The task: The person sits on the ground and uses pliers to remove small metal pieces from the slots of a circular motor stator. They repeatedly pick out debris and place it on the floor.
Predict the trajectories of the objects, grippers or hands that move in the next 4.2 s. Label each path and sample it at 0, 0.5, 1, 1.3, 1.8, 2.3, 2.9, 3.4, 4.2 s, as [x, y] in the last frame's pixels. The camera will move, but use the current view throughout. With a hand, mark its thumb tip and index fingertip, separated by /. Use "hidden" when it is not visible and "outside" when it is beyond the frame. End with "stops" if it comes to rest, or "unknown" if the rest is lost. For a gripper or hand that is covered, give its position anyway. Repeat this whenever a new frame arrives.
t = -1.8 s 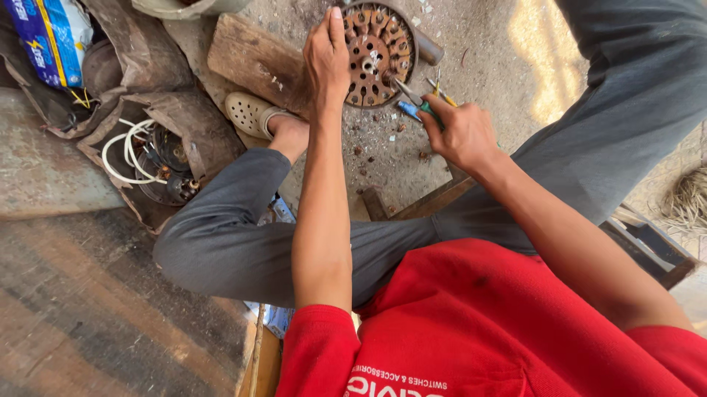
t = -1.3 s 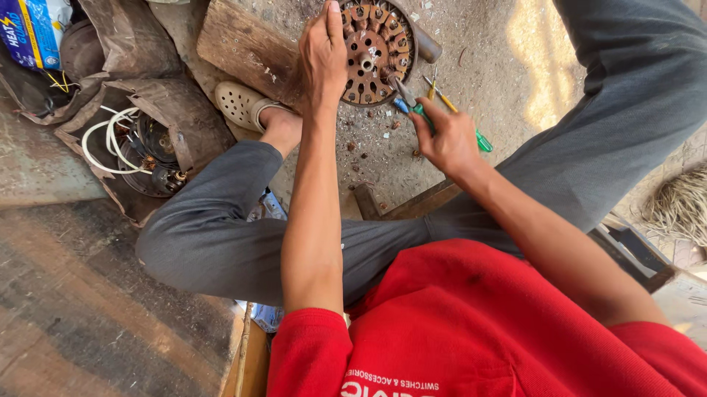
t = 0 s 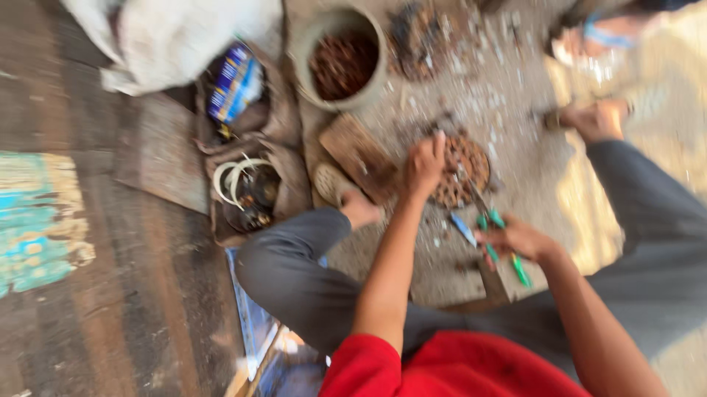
green-handled needle-nose pliers: [487, 217] [493, 196] [497, 193] [494, 199] [479, 220] [478, 225] [478, 220] [482, 218] [489, 215]
left hand: [441, 132]/[437, 148] [441, 127]/[441, 140] [445, 123]/[448, 144] [449, 121]/[449, 141] [436, 137]/[436, 143] [435, 140]/[435, 141] [437, 134]/[437, 143] [441, 134]/[443, 140] [443, 137]/[443, 135]
right hand: [478, 233]/[479, 237] [489, 212]/[503, 193] [496, 222]/[495, 199] [495, 228]/[492, 215] [482, 251]/[482, 238] [486, 263]/[483, 245] [473, 241]/[473, 239] [479, 225]/[475, 234] [476, 220]/[500, 226]

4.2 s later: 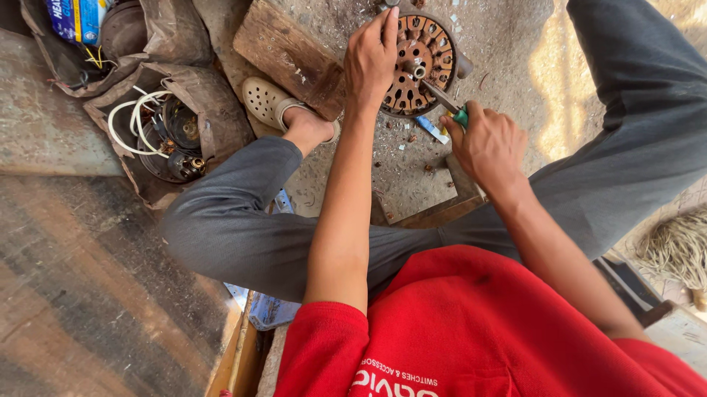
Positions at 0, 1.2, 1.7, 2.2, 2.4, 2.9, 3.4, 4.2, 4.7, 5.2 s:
green-handled needle-nose pliers: [457, 112] [459, 88] [458, 98] [456, 108] [453, 117] [467, 103] [463, 87] [450, 110] [462, 96] [450, 120]
round slotted motor stator: [410, 65] [419, 50] [420, 61] [423, 59] [414, 64] [402, 68] [399, 63] [398, 69] [403, 68] [405, 68]
left hand: [392, 14]/[393, 11] outside/[397, 3] [393, 18]/[388, 27] [404, 10]/[395, 37] [393, 20]/[391, 25] [373, 28]/[373, 42] [362, 29]/[364, 34] [366, 36]/[363, 34] stops
right hand: [444, 122]/[470, 123] [452, 118]/[467, 93] unknown

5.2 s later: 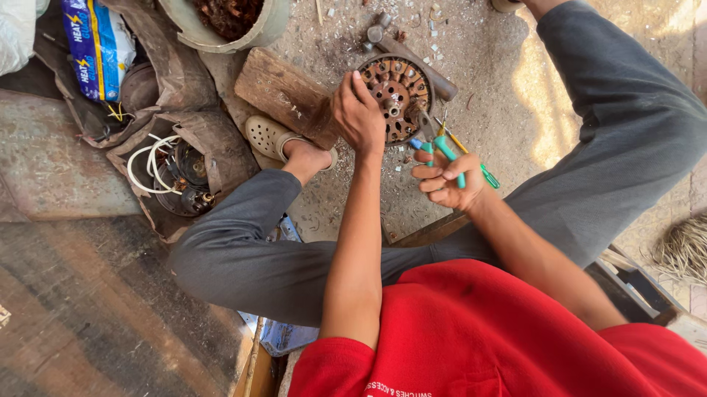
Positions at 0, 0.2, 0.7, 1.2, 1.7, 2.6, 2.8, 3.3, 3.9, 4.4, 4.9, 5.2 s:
green-handled needle-nose pliers: [434, 142] [426, 144] [440, 135] [447, 182] [449, 200] [506, 180] [495, 178] [457, 153] [439, 141] [442, 143] [438, 136] [438, 133]
small clump of copper wire: [413, 110] [412, 110] [421, 112] [444, 194] [444, 194] [273, 120] hidden hidden hidden hidden hidden hidden
left hand: [355, 74]/[350, 71] [355, 74]/[350, 72] [354, 73]/[350, 70] [359, 69]/[346, 67] [435, 198]/[421, 156] [296, 93]/[290, 85] outside [367, 76]/[346, 59] [384, 68]/[360, 51] [386, 74]/[364, 57] [380, 78]/[360, 60] [382, 79]/[363, 62]
right hand: [441, 172]/[423, 162] [432, 163]/[411, 167] [428, 151]/[435, 155] [442, 206]/[446, 205] [448, 219]/[451, 223] [501, 201]/[485, 188] [489, 198]/[474, 188] [462, 171]/[465, 168] [443, 156]/[450, 150] [450, 162]/[448, 147] [463, 151]/[457, 144] [449, 139]/[435, 120]

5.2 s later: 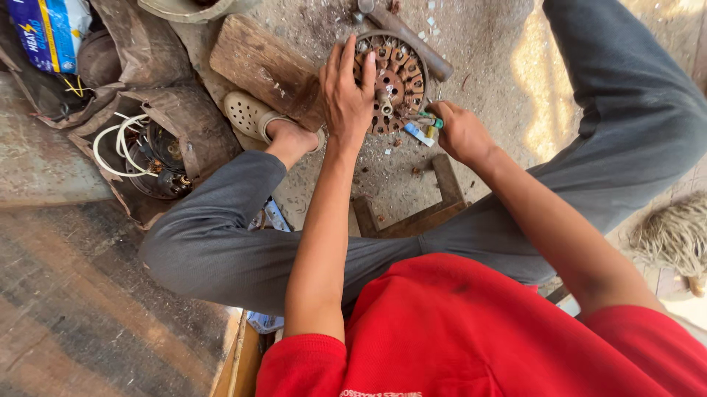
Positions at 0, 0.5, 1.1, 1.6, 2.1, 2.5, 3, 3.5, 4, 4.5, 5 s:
green-handled needle-nose pliers: [431, 119] [428, 149] [421, 127] [417, 132] [421, 130] [419, 126] [416, 124] [432, 136] [422, 122] [430, 144] [443, 154]
left hand: [373, 59]/[352, 37] [374, 54]/[352, 33] [370, 55]/[349, 34] [367, 62]/[348, 43] [371, 53]/[350, 36] [371, 55]/[350, 36] [370, 55]/[349, 36] [371, 50]/[350, 31] [371, 50]/[352, 31] [370, 48]/[351, 30] [368, 44]/[347, 26]
right hand: [441, 126]/[428, 105] [434, 157]/[437, 145] [424, 147]/[431, 142] [422, 145]/[425, 129] [423, 140]/[432, 139] [424, 135]/[428, 133] [418, 137]/[422, 120] [429, 146]/[434, 132] [426, 133]/[427, 128] [435, 160]/[439, 144] [437, 181]/[418, 148]

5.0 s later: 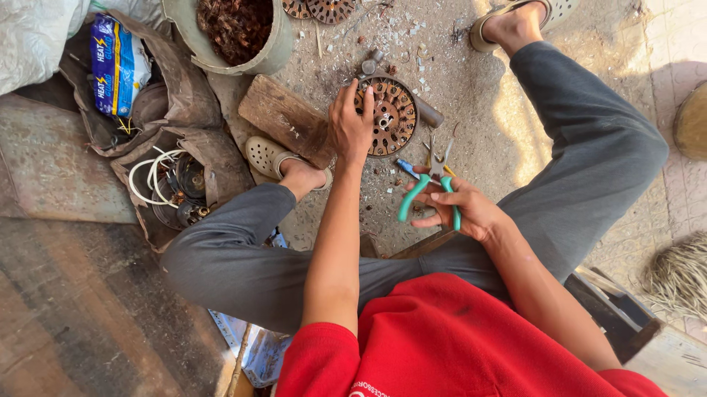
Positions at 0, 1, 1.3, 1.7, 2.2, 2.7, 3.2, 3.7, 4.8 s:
green-handled needle-nose pliers: [436, 174] [428, 125] [429, 132] [438, 157] [426, 149] [423, 150] [417, 152] [424, 142] [423, 159]
right hand: [433, 197]/[415, 171] [440, 126]/[414, 109] [450, 138]/[423, 117] [440, 167]/[440, 155] [428, 157]/[441, 166] [419, 154]/[432, 166] [414, 159]/[423, 151] [423, 147]/[432, 161] [422, 166]/[423, 176]

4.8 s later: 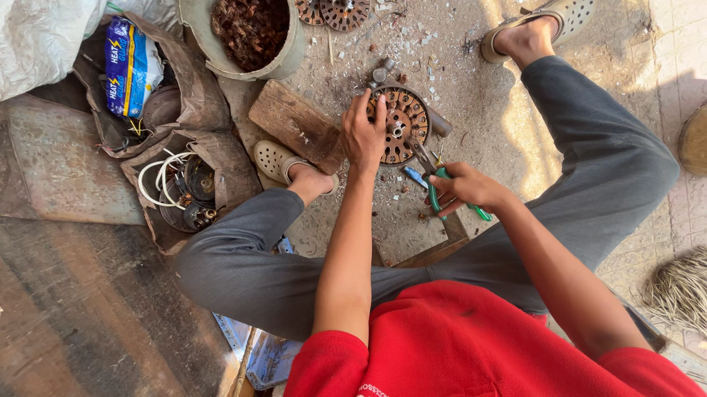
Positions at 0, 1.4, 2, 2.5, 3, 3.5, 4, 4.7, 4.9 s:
green-handled needle-nose pliers: [433, 170] [422, 167] [434, 150] [421, 166] [432, 168] [426, 187] stops
right hand: [432, 176]/[432, 186] [425, 177]/[415, 184] [449, 156]/[452, 158] [439, 168]/[418, 184] [444, 153]/[447, 150] [439, 162]/[443, 153] [414, 153]/[410, 138] [421, 138]/[421, 136] [432, 132]/[431, 131]

